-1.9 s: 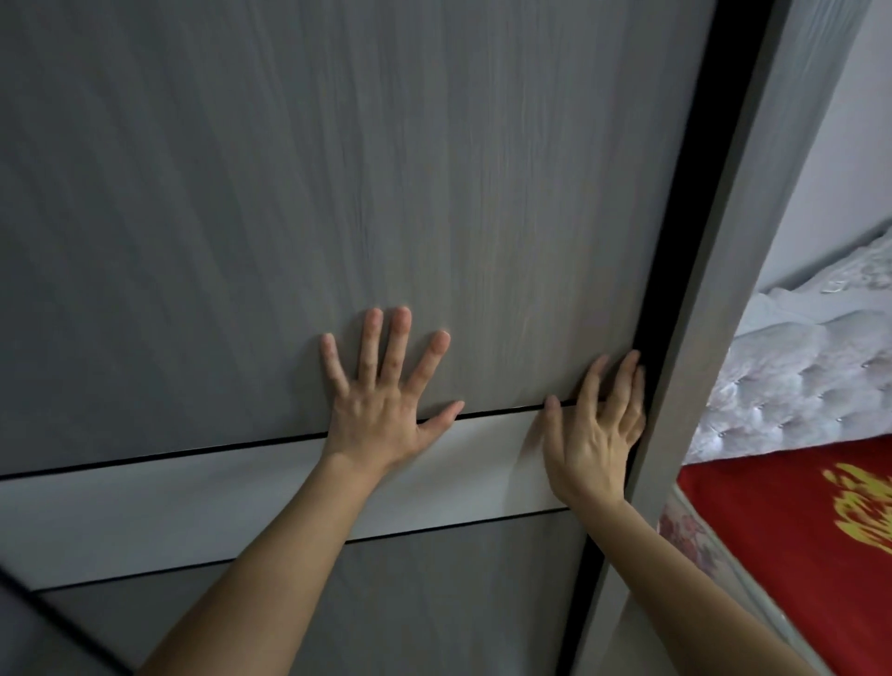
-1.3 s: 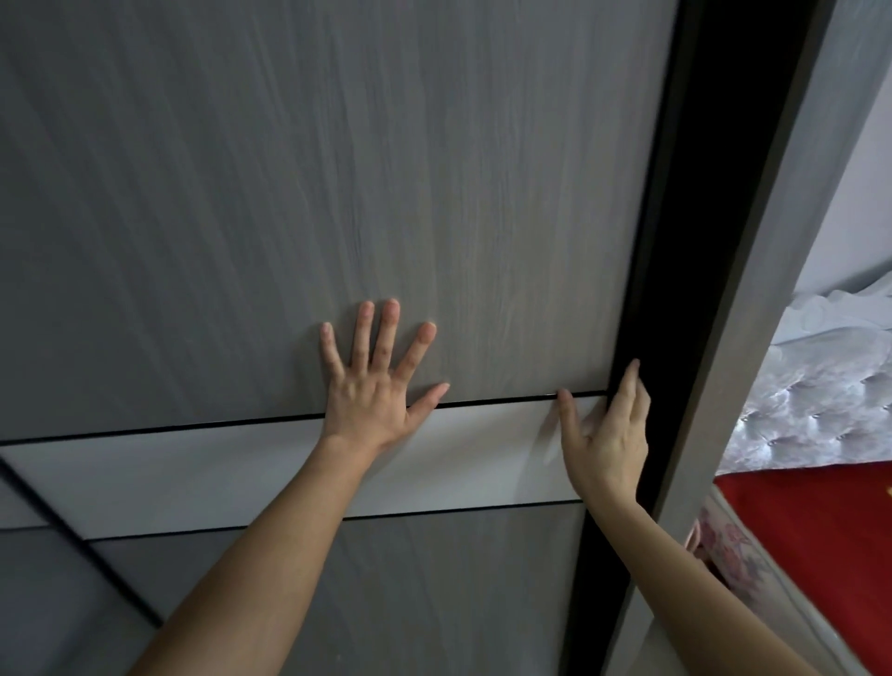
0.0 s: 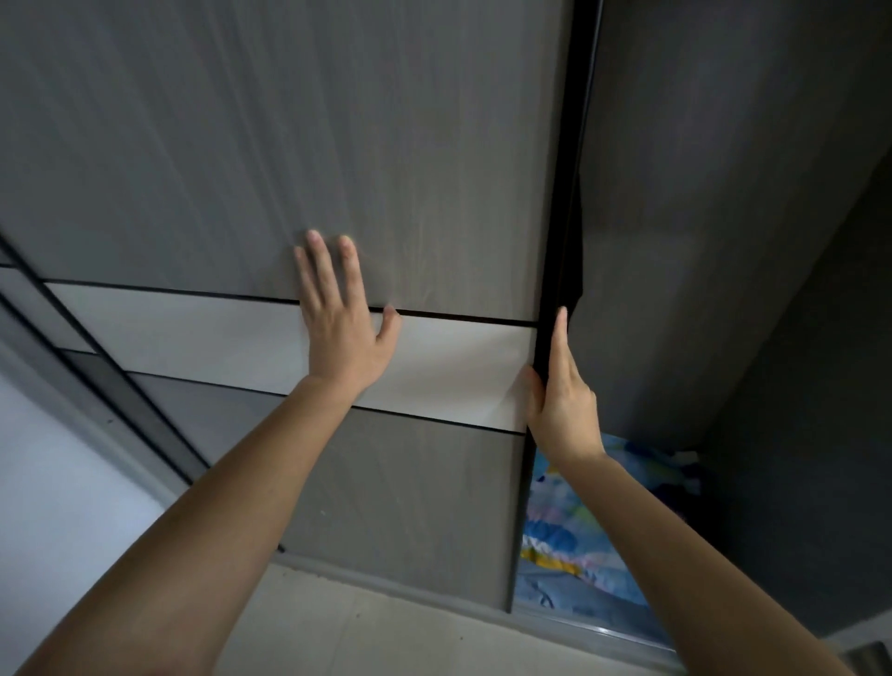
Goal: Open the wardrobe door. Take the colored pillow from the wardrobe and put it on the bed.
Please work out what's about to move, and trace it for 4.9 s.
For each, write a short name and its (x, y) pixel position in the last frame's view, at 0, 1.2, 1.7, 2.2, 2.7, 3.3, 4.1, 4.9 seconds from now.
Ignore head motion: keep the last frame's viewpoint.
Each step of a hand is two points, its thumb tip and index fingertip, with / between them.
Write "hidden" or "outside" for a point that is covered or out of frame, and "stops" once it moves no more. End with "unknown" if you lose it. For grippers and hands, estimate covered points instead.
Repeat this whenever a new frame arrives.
gray sliding wardrobe door: (321, 251) (457, 548) (457, 548) (457, 548) (457, 548) (457, 548) (457, 548) hidden
multicolored patterned pillow: (592, 523) (592, 523) (592, 523) (592, 523) (592, 523) (580, 502) (666, 577) outside
left hand: (391, 305)/(340, 244) (465, 344)/(463, 289) (649, 413)/(642, 371) (621, 475)/(612, 446) (563, 550)/(556, 514) (556, 530)/(563, 509) (612, 550)/(617, 534) outside
right hand: (533, 370)/(565, 311) (573, 368)/(600, 315) (772, 454)/(807, 413) (712, 494)/(724, 465) (616, 554)/(626, 530) (617, 559)/(607, 525) (693, 616)/(687, 585) outside

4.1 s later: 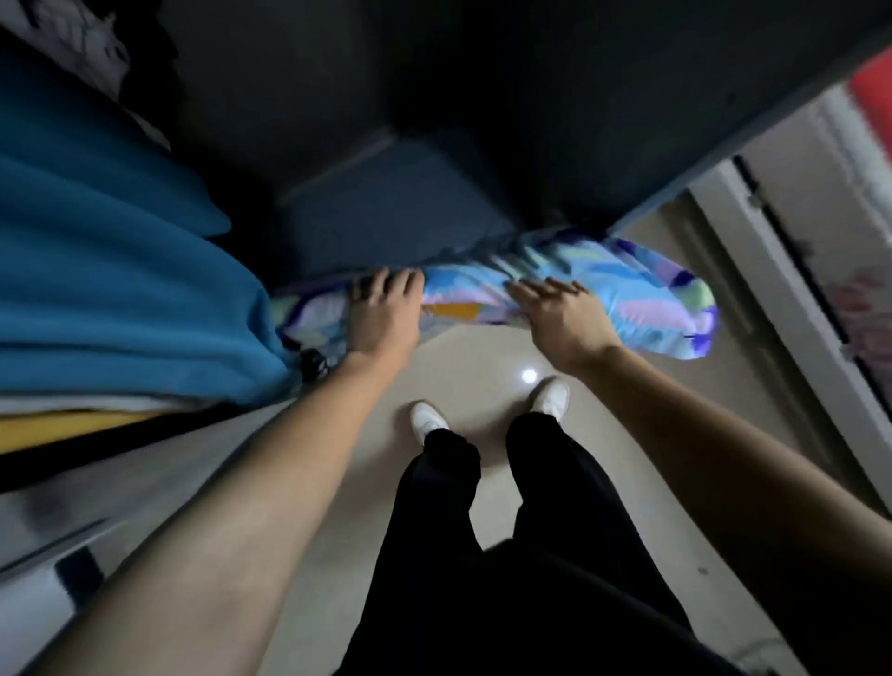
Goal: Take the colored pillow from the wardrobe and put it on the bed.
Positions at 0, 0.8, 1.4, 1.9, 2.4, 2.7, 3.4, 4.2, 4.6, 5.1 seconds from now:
multicolored patterned pillow: (488, 293) outside outside outside outside outside outside outside outside outside
left hand: (418, 307)/(415, 276) (872, 447)/outside outside outside outside outside outside outside outside outside
right hand: (529, 314)/(512, 278) outside outside outside outside outside outside outside outside outside

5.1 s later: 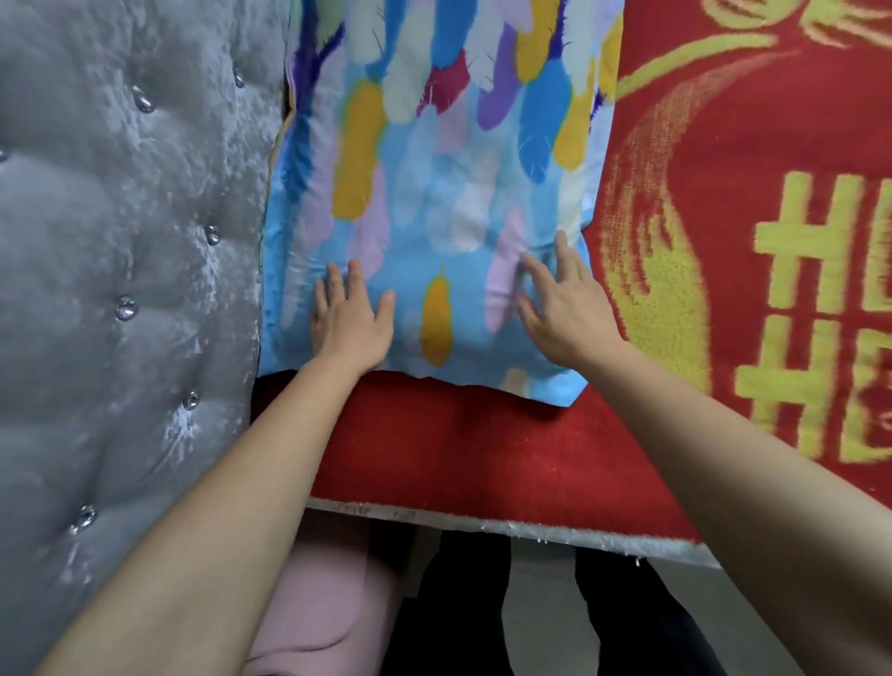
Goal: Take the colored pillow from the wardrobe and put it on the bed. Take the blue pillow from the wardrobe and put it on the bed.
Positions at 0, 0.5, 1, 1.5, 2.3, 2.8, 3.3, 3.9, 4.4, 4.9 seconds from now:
multicolored patterned pillow: (439, 167) (417, 131) stops

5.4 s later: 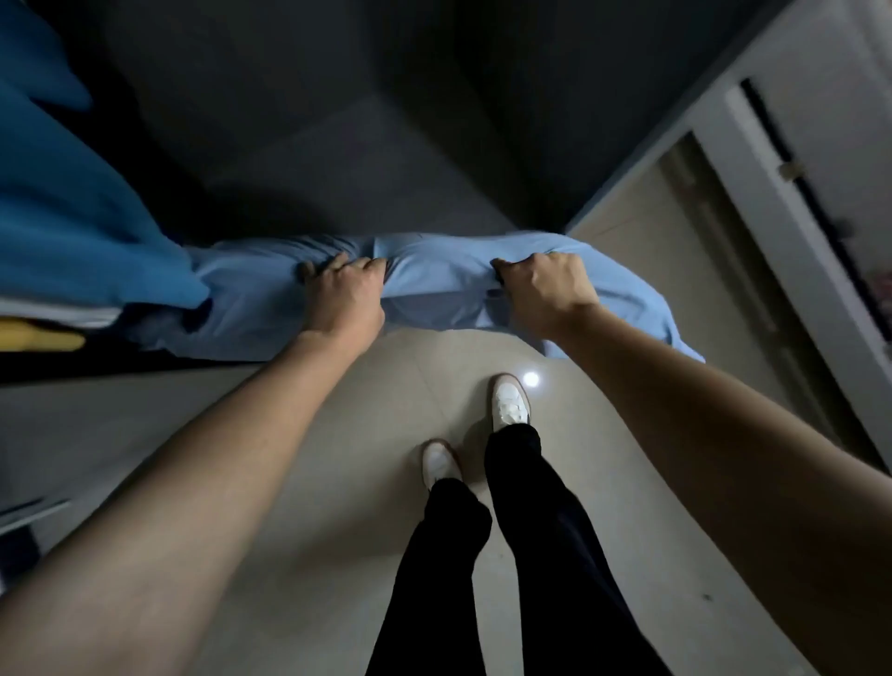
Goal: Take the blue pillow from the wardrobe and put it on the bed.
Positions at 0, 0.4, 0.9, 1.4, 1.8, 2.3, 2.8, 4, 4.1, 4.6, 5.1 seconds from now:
plain blue pillow: (432, 286) outside hidden hidden hidden hidden hidden outside outside outside outside
left hand: (359, 297)/(376, 274) (635, 339)/(686, 295) unknown
right hand: (514, 285)/(502, 265) outside unknown

